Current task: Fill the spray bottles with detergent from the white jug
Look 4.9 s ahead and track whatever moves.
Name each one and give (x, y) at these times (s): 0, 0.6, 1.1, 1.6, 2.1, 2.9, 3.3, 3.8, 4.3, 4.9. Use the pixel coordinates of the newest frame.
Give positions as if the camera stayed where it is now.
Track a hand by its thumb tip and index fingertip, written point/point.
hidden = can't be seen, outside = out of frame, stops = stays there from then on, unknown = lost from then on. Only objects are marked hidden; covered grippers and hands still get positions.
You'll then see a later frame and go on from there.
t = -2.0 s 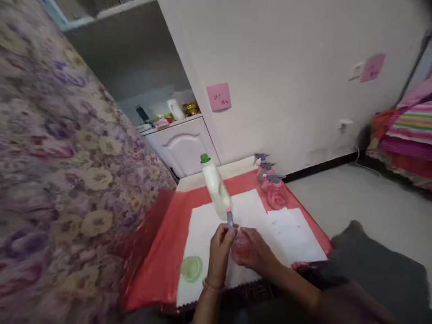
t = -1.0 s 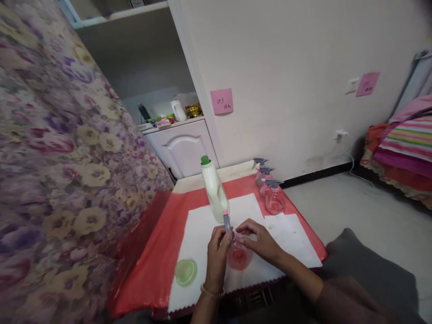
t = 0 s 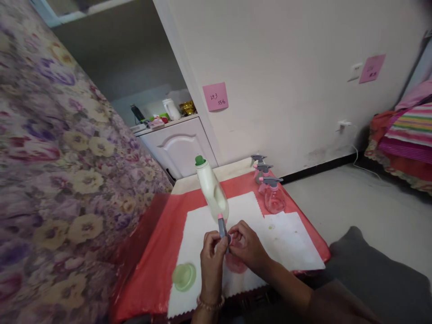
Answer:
pink spray bottle with gray trigger: (234, 256) (235, 256) (235, 257) (235, 256) (235, 252) (240, 246) (243, 242) (241, 240) (242, 240) (233, 221)
left hand: (226, 238)/(226, 240) (227, 236)/(227, 239) (227, 236)/(227, 240) (227, 236)/(227, 238) (226, 235)/(227, 235) (228, 253)/(231, 246) (233, 257)/(233, 249) (230, 267)/(228, 253) (230, 269)/(229, 256) (231, 271)/(229, 257)
right hand: (229, 245)/(229, 237) (229, 246)/(226, 239) (229, 243)/(227, 239) (229, 244)/(229, 238) (227, 252)/(226, 234) (247, 241)/(240, 228) (251, 235)/(246, 226) (244, 252)/(242, 224) (253, 254)/(248, 225) (287, 223)/(286, 224)

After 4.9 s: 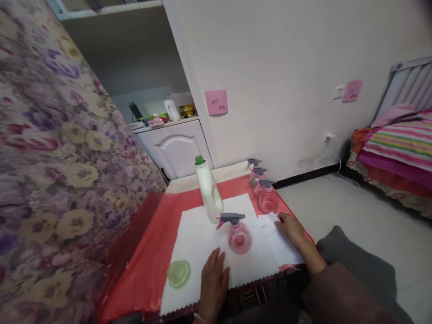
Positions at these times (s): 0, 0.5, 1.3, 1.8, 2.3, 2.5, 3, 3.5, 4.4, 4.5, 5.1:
pink spray bottle with gray trigger: (239, 237) (239, 237) (239, 237) (239, 237) (239, 237) (239, 237) (239, 237) (234, 227) (237, 232) stops
white paper tissue: (278, 240) (284, 230) (247, 250) (235, 237) (236, 238) (235, 237) (238, 236) (242, 235) (239, 239) stops
left hand: (225, 268)/(224, 255) (230, 265)/(227, 251) (242, 260)/(242, 259) (222, 239)/(218, 248) (224, 238)/(219, 246) (223, 238)/(217, 242) (236, 245)/(229, 232) (242, 221)/(239, 219) (243, 232)/(236, 224) (244, 234)/(235, 224) (245, 243)/(230, 226)
right hand: (279, 223)/(278, 224) (290, 207)/(290, 213) (254, 230)/(255, 231) (250, 233)/(256, 234) (254, 236)/(255, 225) (254, 234)/(252, 227) (250, 233)/(246, 229) (253, 234)/(249, 230) (251, 239)/(244, 228) stops

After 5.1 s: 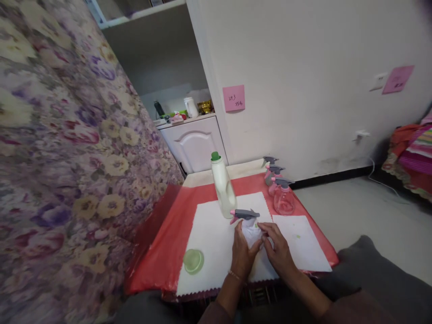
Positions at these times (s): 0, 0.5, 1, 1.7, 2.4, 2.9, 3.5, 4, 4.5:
white paper tissue: (252, 235) (257, 235) (257, 235) (252, 236) (251, 238) (255, 236) (258, 244) (256, 248) (262, 252)
left hand: (257, 240)/(243, 221) (256, 218)/(253, 214) (254, 219)/(248, 216) (249, 237)/(239, 222) (248, 241)/(239, 223) (245, 227)/(245, 221) (256, 228)/(256, 217) stops
right hand: (265, 236)/(257, 225) (266, 234)/(258, 225) (266, 234)/(259, 224) (260, 238)/(260, 233) (265, 238)/(267, 239) (251, 214)/(243, 220) (258, 216)/(253, 224) (252, 220)/(248, 226) (250, 219)/(246, 226)

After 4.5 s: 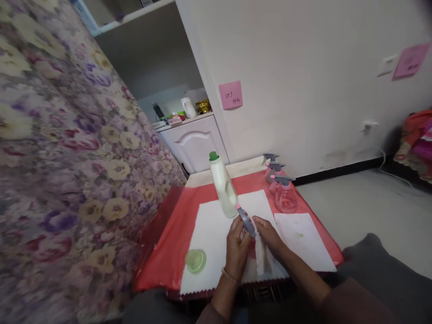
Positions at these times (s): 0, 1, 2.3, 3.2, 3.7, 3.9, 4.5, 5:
pink spray bottle with gray trigger: (248, 232) (247, 228) (239, 231) stops
white paper tissue: (261, 252) (256, 247) (291, 226) (286, 236) (326, 227) (325, 228) (319, 228) (293, 234)
white cloth mat with zigzag edge: (223, 239) (223, 239) (223, 239) (223, 239) (223, 239) (223, 239) (232, 238) (227, 236)
left hand: (252, 230)/(252, 218) (251, 225)/(249, 218) (232, 231)/(225, 223) (271, 223)/(271, 222) (277, 243)/(284, 240) (281, 249)/(285, 248) (267, 246)/(274, 247) (258, 251)/(265, 249)
right hand: (249, 219)/(245, 226) (253, 221)/(247, 223) (300, 211)/(295, 213) (302, 214)/(286, 220) (331, 213)/(322, 206) (329, 212)/(321, 206) (322, 214)/(316, 211) (298, 219)/(291, 216)

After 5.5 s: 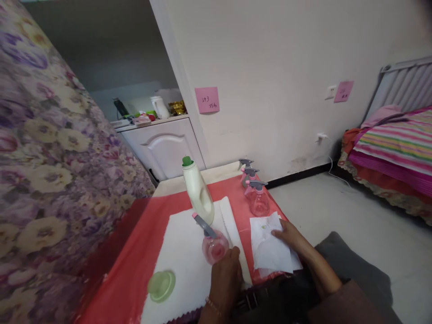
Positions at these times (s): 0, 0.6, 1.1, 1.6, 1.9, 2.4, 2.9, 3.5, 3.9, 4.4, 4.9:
left hand: (233, 264)/(239, 264) (235, 264)/(240, 264) (235, 265)/(241, 263) (236, 263)/(242, 261) (237, 264)/(243, 262) (240, 254)/(246, 258) (253, 254)/(259, 250) (265, 254)/(256, 234) (265, 254)/(256, 234) (270, 247)/(261, 228) (278, 248)/(268, 227)
right hand: (272, 232)/(270, 227) (278, 228)/(279, 211) (250, 236)/(253, 230) (257, 232)/(256, 231) (251, 234)/(249, 235) (257, 237)/(252, 231) (260, 240)/(253, 233) (274, 220)/(271, 219) (270, 222)/(267, 222) (271, 206)/(271, 195) (257, 203)/(259, 189)

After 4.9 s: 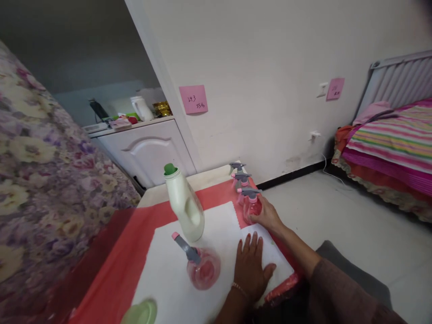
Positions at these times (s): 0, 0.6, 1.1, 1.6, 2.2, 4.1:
white paper tissue: (272, 254) (272, 254) (275, 254) (272, 252) (269, 266) (269, 266)
pink spray bottle with gray trigger: (252, 206) (270, 197) (258, 207) (254, 209) (256, 212) (241, 230)
left hand: (275, 265)/(263, 239) (275, 254)/(264, 231) (285, 271)/(272, 240) (290, 282)/(279, 247) (283, 292)/(268, 254) (207, 287)/(192, 265)
right hand: (251, 213)/(253, 197) (266, 202)/(270, 188) (257, 213)/(256, 197) (253, 216)/(254, 197) (258, 216)/(260, 199) (224, 286)/(214, 263)

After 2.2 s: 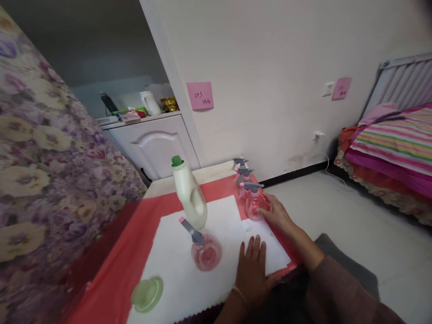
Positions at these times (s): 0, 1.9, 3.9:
pink spray bottle with gray trigger: (206, 249) (205, 256) (254, 229)
pink spray bottle with gray trigger: (255, 203) (241, 210) (241, 210)
left hand: (278, 276)/(265, 243) (208, 268)/(194, 249) (212, 281)/(213, 268)
right hand: (258, 208)/(260, 193) (224, 268)/(215, 248) (252, 240)/(257, 216)

